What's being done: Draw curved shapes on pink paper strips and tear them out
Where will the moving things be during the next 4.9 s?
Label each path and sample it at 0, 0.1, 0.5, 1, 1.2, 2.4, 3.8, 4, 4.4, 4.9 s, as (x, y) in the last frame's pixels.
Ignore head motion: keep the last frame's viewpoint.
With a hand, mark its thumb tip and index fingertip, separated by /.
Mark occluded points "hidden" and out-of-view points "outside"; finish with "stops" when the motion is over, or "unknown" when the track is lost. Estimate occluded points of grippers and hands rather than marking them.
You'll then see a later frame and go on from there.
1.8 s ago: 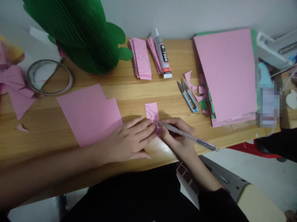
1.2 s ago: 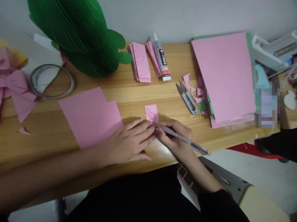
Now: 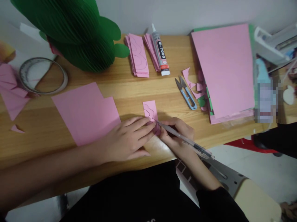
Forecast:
clear pen: (185, 140) (185, 141) (184, 140) (183, 137) (181, 133) (183, 148) (185, 154) (185, 154) (185, 152) (185, 150)
right hand: (161, 128)/(162, 126) (161, 128)/(162, 127) (162, 128)/(162, 127) (161, 127)/(159, 125) (160, 126)/(158, 124) (164, 133)/(163, 131) (165, 138)/(163, 138) (164, 139)/(163, 137) (163, 139)/(163, 137) (164, 135)/(164, 133)

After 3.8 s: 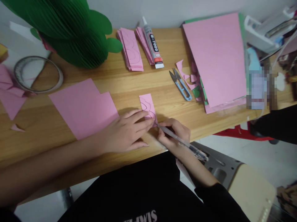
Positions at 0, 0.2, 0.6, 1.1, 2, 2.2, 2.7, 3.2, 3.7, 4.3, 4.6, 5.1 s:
clear pen: (182, 142) (182, 142) (182, 139) (182, 138) (185, 138) (184, 144) (171, 148) (190, 142) (184, 135) stops
left hand: (149, 142)/(153, 125) (149, 142)/(153, 125) (149, 142)/(154, 125) (149, 142)/(153, 125) (149, 143)/(155, 125) (149, 143)/(155, 125) (149, 141)/(154, 126) (149, 136)/(154, 125) stops
right hand: (162, 129)/(161, 128) (161, 129)/(161, 128) (161, 130)/(161, 127) (161, 127)/(161, 124) (163, 127)/(163, 127) (166, 128)/(165, 123) (158, 132)/(155, 123) (167, 127)/(164, 122) (161, 125)/(159, 125) (162, 125)/(160, 125) (161, 125)/(159, 126) (163, 123)/(161, 122)

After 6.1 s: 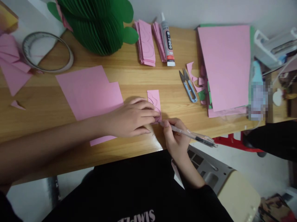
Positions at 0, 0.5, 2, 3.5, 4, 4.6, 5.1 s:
clear pen: (187, 134) (187, 134) (183, 136) (183, 136) (188, 134) (170, 149) (162, 143)
wavy pink paper template: (154, 107) (154, 107) (154, 106) (153, 106) (153, 106) (151, 107) (147, 109)
left hand: (152, 129)/(157, 124) (151, 128)/(158, 122) (151, 128)/(158, 122) (150, 126)/(158, 122) (150, 126)/(158, 122) (145, 131)/(148, 121) (150, 134)/(157, 114)
right hand: (164, 122)/(162, 123) (164, 123)/(162, 123) (158, 125)/(156, 124) (159, 124)/(157, 125) (165, 122)/(163, 124) (162, 133)/(159, 123) (159, 132)/(156, 122)

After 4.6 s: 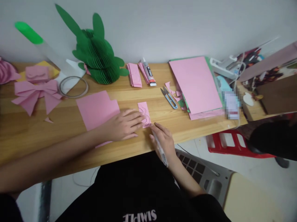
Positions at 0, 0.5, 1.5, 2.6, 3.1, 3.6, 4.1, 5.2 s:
clear pen: (160, 147) (154, 144) (154, 147) (166, 157) (183, 162) (151, 86) (145, 94) (182, 128)
small folded pink paper strip: (144, 114) (144, 113) (144, 115) (149, 135) (156, 139) (141, 49) (136, 74) (135, 75)
wavy pink paper template: (142, 116) (140, 118) (134, 121) (133, 136) (132, 134) (132, 133) (132, 133) (179, 105)
left hand: (139, 134)/(141, 126) (143, 138)/(148, 121) (137, 125)/(130, 123) (131, 140)/(135, 139) (124, 135)/(131, 136) (123, 112)/(128, 116) (112, 109)/(118, 110) (99, 100)/(102, 98)
right hand: (151, 134)/(149, 126) (150, 134)/(147, 127) (151, 135)/(147, 128) (161, 147)/(159, 143) (173, 143)/(168, 142) (150, 66)/(146, 71) (144, 85)/(140, 85) (168, 117)/(162, 112)

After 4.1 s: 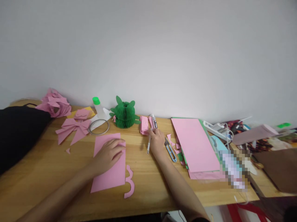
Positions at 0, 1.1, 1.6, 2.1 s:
clear pen: (149, 141) (179, 187) (158, 167) (157, 163)
wavy pink paper template: (130, 182) (177, 161) (152, 154) (151, 153)
pink paper sheet: (110, 171) (110, 171) (117, 169) (129, 191)
left hand: (120, 151)/(124, 152) (113, 141)/(115, 138) (108, 205)/(114, 181) (116, 203)/(113, 202)
right hand: (150, 133)/(146, 132) (167, 171)/(162, 164) (155, 161)/(150, 154) (156, 157)/(153, 151)

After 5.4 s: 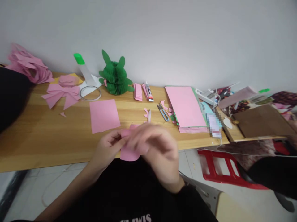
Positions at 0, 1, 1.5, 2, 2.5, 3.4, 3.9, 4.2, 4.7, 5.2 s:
pink paper sheet: (130, 143) (142, 135) (130, 130) (134, 130) (141, 131) (140, 136) (141, 136) (141, 136) (143, 134) (145, 133)
left hand: (130, 136)/(128, 136) (132, 139)/(140, 140) (128, 122)/(125, 131) (129, 122)/(126, 130) (137, 119)/(134, 130) (135, 120)/(135, 132) (135, 121)/(135, 133) (135, 121)/(135, 133) (136, 122)/(139, 132) (137, 122)/(138, 135)
right hand: (147, 136)/(146, 129) (147, 122)/(146, 121) unknown

